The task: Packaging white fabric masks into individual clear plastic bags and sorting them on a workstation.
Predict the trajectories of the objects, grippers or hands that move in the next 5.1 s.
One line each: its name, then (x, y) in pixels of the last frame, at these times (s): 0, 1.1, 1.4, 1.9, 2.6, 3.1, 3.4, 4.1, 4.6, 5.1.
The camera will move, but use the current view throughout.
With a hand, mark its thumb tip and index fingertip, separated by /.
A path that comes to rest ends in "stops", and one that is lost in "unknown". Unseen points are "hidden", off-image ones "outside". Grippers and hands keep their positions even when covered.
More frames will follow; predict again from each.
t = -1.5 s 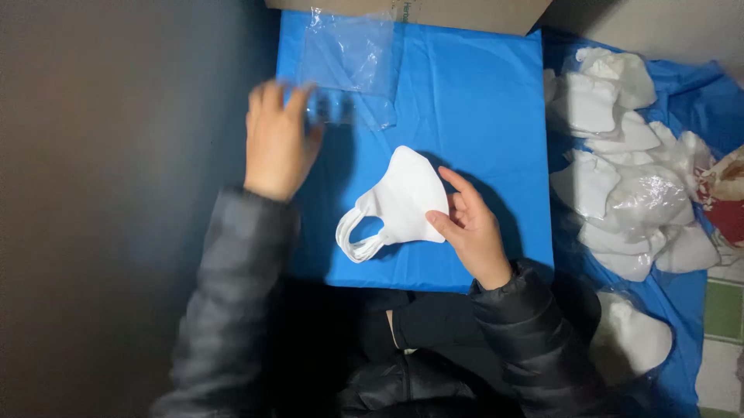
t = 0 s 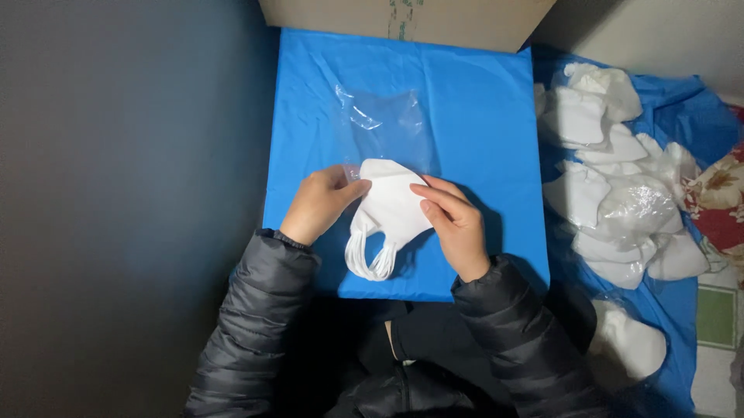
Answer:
small stack of white masks: (391, 207) (378, 186) (376, 181) (363, 163) (358, 146) (366, 150) (370, 149) (378, 153) (388, 151) (392, 149)
clear plastic bag: (384, 134) (367, 136) (356, 139) (351, 145) (356, 150) (363, 158) (368, 155) (380, 163) (389, 160) (392, 151)
left hand: (368, 182)/(349, 196) (352, 190)/(359, 180) (362, 204)/(362, 177) (370, 214)/(352, 176) (366, 220)/(342, 181) (368, 220)/(369, 188) (365, 187)/(334, 154) (340, 197)/(339, 174) (359, 194)/(353, 193) (366, 200)/(353, 195)
right hand: (424, 202)/(414, 187) (415, 181)/(382, 160) (403, 180)/(362, 162) (383, 172)/(338, 156) (368, 171)/(330, 141) (392, 206)/(379, 170) (387, 208)/(381, 174) (389, 252)/(390, 227) (434, 231)/(411, 206) (431, 190)/(429, 190)

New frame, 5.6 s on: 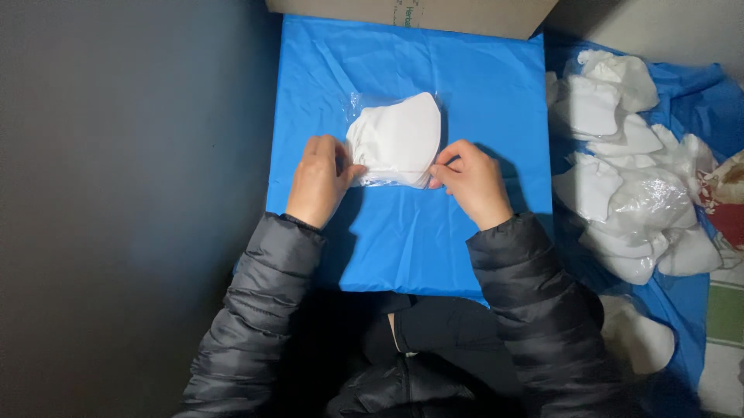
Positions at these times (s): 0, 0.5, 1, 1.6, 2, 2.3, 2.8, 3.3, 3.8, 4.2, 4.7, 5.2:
small stack of white masks: (395, 139) (412, 178) (670, 247) (646, 326) stops
clear plastic bag: (395, 139) (407, 175) (672, 243) (644, 323) stops
thick stack of white masks: (586, 186) (586, 186) (586, 186) (586, 186) (586, 186) (592, 181) (585, 179) (588, 173) (497, 216) (422, 215) (432, 217) (490, 167)
clear plastic bag: hidden hidden hidden hidden hidden hidden hidden hidden (557, 132) (434, 140) (395, 71) (347, 74)
left hand: (362, 171)/(339, 160) (396, 209)/(391, 198) (502, 312)/(486, 233) (371, 226)/(371, 205) (377, 233)/(377, 213) (377, 233)/(380, 216) (375, 232)/(377, 213) (373, 231)/(375, 212) (368, 169)/(405, 149) (400, 183)/(399, 168) (349, 103)/(362, 108) (309, 112)/(263, 73)
right hand: (432, 170)/(435, 165) (447, 190)/(454, 155) (611, 303)/(653, 263) (629, 345)/(655, 315) (600, 263)/(611, 247) (583, 201)/(593, 188) (572, 216)/(600, 191) (579, 200)/(594, 182) (512, 217)/(490, 225) (473, 213)/(443, 200) (450, 220)/(455, 177) (511, 161)/(527, 125)

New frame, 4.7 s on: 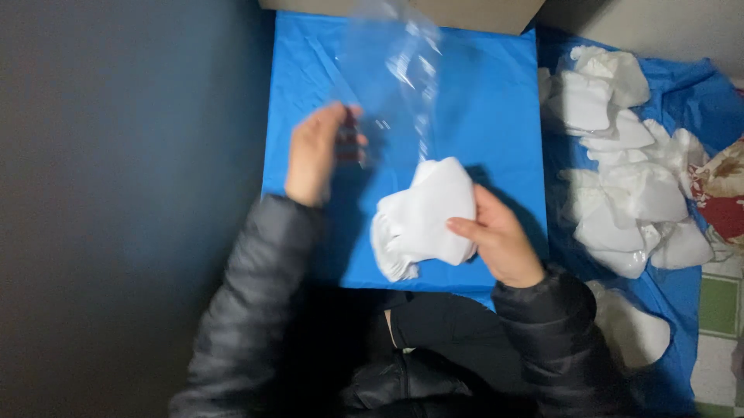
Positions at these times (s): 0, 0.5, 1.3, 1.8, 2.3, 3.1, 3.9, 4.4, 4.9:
thick stack of white masks: (427, 217) (484, 169) (501, 147) (503, 141) (503, 141) (503, 141) (503, 141) (497, 140) (496, 141)
clear plastic bag: (389, 75) (342, 78) stops
white fabric mask: hidden hidden hidden (504, 142) (464, 191) (407, 186) stops
left hand: (344, 107)/(357, 112) (305, 117)/(259, 78) (373, 214)/(376, 195) (374, 214)/(379, 196) (399, 221)/(377, 166) (343, 198)/(348, 191) (359, 197)/(351, 189) stops
right hand: (445, 222)/(450, 180) (505, 164)/(521, 129) (519, 148)/(537, 126) (517, 154)/(529, 148) (480, 197)/(491, 185) (439, 193)/(430, 185) (518, 167)/(552, 134) (513, 169)/(545, 135) (515, 168)/(548, 130)

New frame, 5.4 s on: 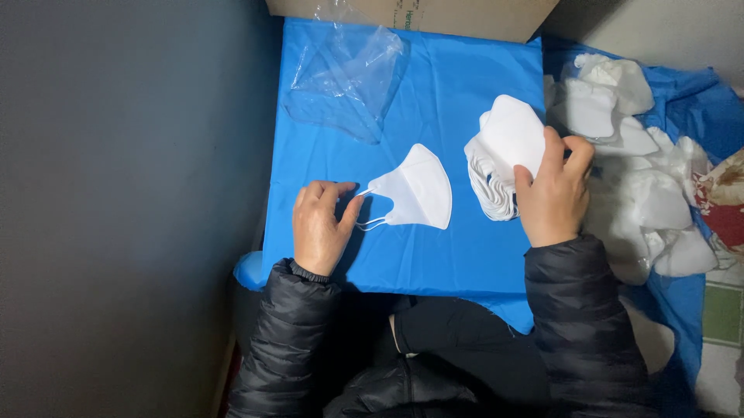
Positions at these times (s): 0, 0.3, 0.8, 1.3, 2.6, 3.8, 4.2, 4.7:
white fabric mask: (513, 138) (508, 139) (435, 175) (414, 184) stops
white fabric mask: hidden hidden hidden hidden hidden (509, 139) (508, 141) (465, 171)
left hand: (360, 198)/(352, 191) (360, 197)/(351, 192) (383, 203)/(373, 162) (355, 204)/(359, 189) (365, 197)/(355, 185) (364, 200)/(356, 187) (361, 201)/(355, 186) (415, 220)/(387, 153)
right hand: (521, 172)/(549, 133) (535, 161)/(545, 141) (474, 201)/(487, 165) (449, 202)/(442, 181) (519, 169)/(552, 129) (520, 166)/(541, 139) (519, 166)/(532, 160) (490, 195)/(503, 179)

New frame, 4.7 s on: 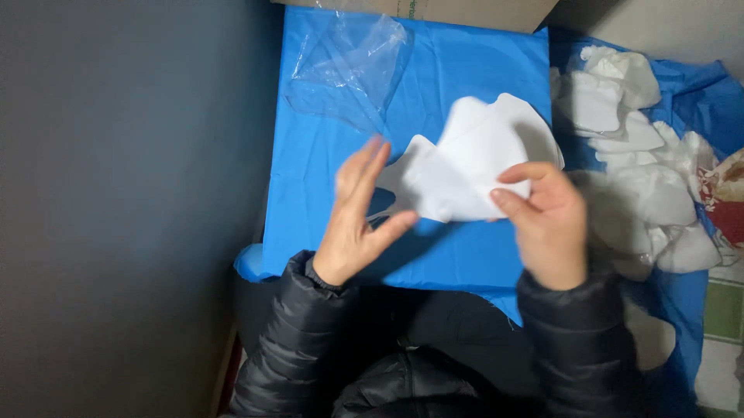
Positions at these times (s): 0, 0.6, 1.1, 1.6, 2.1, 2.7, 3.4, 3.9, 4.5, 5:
thick stack of white masks: (532, 130) (532, 130) (532, 130) (532, 130) (512, 146) (511, 156) stops
white fabric mask: (470, 165) (416, 178) (415, 175) (416, 173) (416, 173) (416, 173) (416, 173) (416, 173) (416, 173) hidden
white fabric mask: hidden hidden hidden hidden (514, 136) (496, 146) (497, 141) (446, 192) (412, 223) (415, 193)
left hand: (417, 215)/(389, 147) (363, 197)/(364, 178) (352, 184)/(356, 178) (369, 191)/(358, 175) (373, 198)/(361, 181) (365, 187)/(359, 177) (361, 187)/(357, 178) (410, 213)/(396, 160) (398, 202)/(400, 196) (383, 210)/(382, 201)
right hand: (493, 190)/(506, 174) (442, 199)/(438, 178) (443, 191)/(439, 177) (538, 158)/(554, 138) (527, 163)/(553, 142) (518, 162)/(551, 133) (517, 157)/(533, 152) (461, 206)/(463, 185) (433, 190)/(424, 162) (439, 199)/(450, 153)

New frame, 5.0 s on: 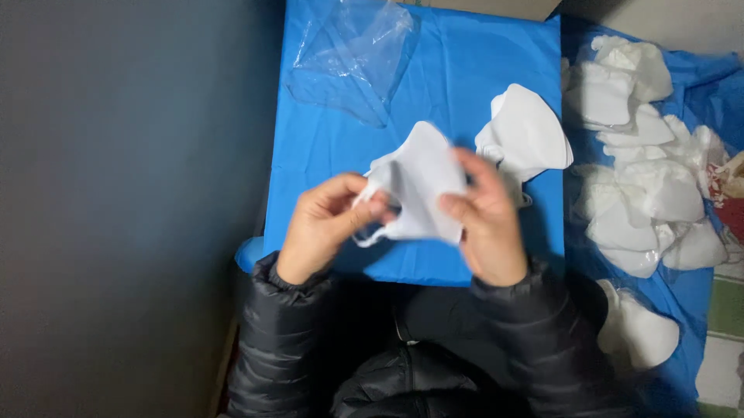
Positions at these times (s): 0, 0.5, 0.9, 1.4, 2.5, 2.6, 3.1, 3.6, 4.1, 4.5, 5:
white fabric mask: (421, 188) (418, 170) (415, 170) (419, 171) (419, 171) (419, 171) (419, 171) hidden hidden hidden hidden
white fabric mask: hidden hidden hidden hidden (522, 125) (523, 125) (473, 156) (423, 167) stops
left hand: (388, 205)/(387, 197) (359, 186)/(355, 171) (358, 187)/(362, 175) (373, 185)/(361, 166) (370, 184)/(360, 168) (370, 184)/(360, 168) (416, 201)/(396, 141) (361, 182)/(365, 164) (358, 183)/(364, 172) (377, 183)/(364, 165) (376, 180)/(364, 166)
right hand: (445, 195)/(457, 147) (447, 176)/(443, 156) (447, 181)/(439, 165) (532, 152)/(560, 122) (530, 154)/(562, 112) (537, 150)/(568, 110) (499, 190)/(505, 157) (452, 187)/(457, 153) (446, 188)/(441, 169) (527, 157)/(537, 135) (528, 155)/(568, 118)

